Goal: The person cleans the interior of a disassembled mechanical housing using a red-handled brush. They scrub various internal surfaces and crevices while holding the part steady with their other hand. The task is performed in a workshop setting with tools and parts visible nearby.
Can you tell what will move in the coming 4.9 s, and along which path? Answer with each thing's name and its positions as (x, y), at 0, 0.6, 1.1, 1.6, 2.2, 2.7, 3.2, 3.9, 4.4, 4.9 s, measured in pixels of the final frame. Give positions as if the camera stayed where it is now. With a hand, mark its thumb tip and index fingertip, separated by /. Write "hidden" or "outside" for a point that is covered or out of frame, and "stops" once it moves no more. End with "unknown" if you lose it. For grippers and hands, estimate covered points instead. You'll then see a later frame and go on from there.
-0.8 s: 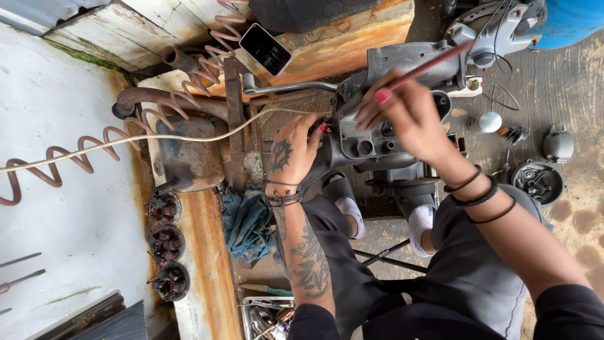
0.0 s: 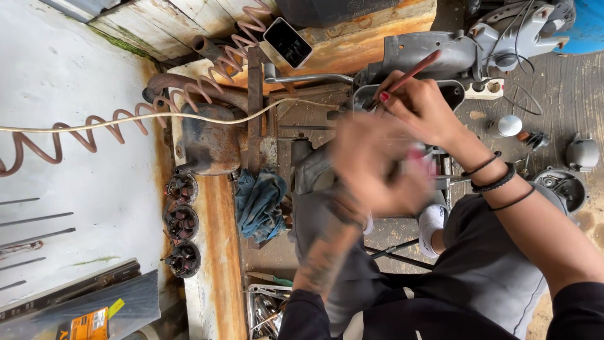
red-handled brush: (404, 80) (386, 81) (389, 78) (406, 81) (349, 90) (360, 89) (361, 85) (358, 74) (387, 85) (404, 81)
left hand: (410, 153)/(386, 147) (541, 338)/(559, 335) outside/(585, 337) (421, 133)/(388, 92) (360, 82)/(363, 79) (374, 80)/(379, 75) (376, 75)/(383, 72) (371, 55)/(373, 57) (315, 64)/(328, 51) (334, 85)/(338, 79)
right hand: (387, 95)/(380, 102) (371, 95)/(371, 103) (372, 94)/(373, 102) (399, 98)/(406, 98) (350, 299)/(370, 301) outside outside (393, 91)/(405, 89) (373, 94)/(371, 99) (385, 82)/(382, 88)

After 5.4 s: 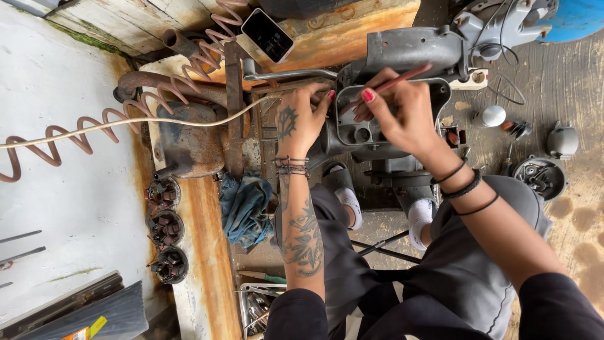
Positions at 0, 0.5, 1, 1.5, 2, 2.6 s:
red-handled brush: (385, 87) (391, 77) (402, 68) (421, 57) (395, 75) (389, 99)
right hand: (365, 92)/(363, 106) (377, 79)/(371, 92) (389, 68)/(377, 76) (409, 54)/(398, 65) (379, 77)/(372, 89) (368, 97)/(364, 101)

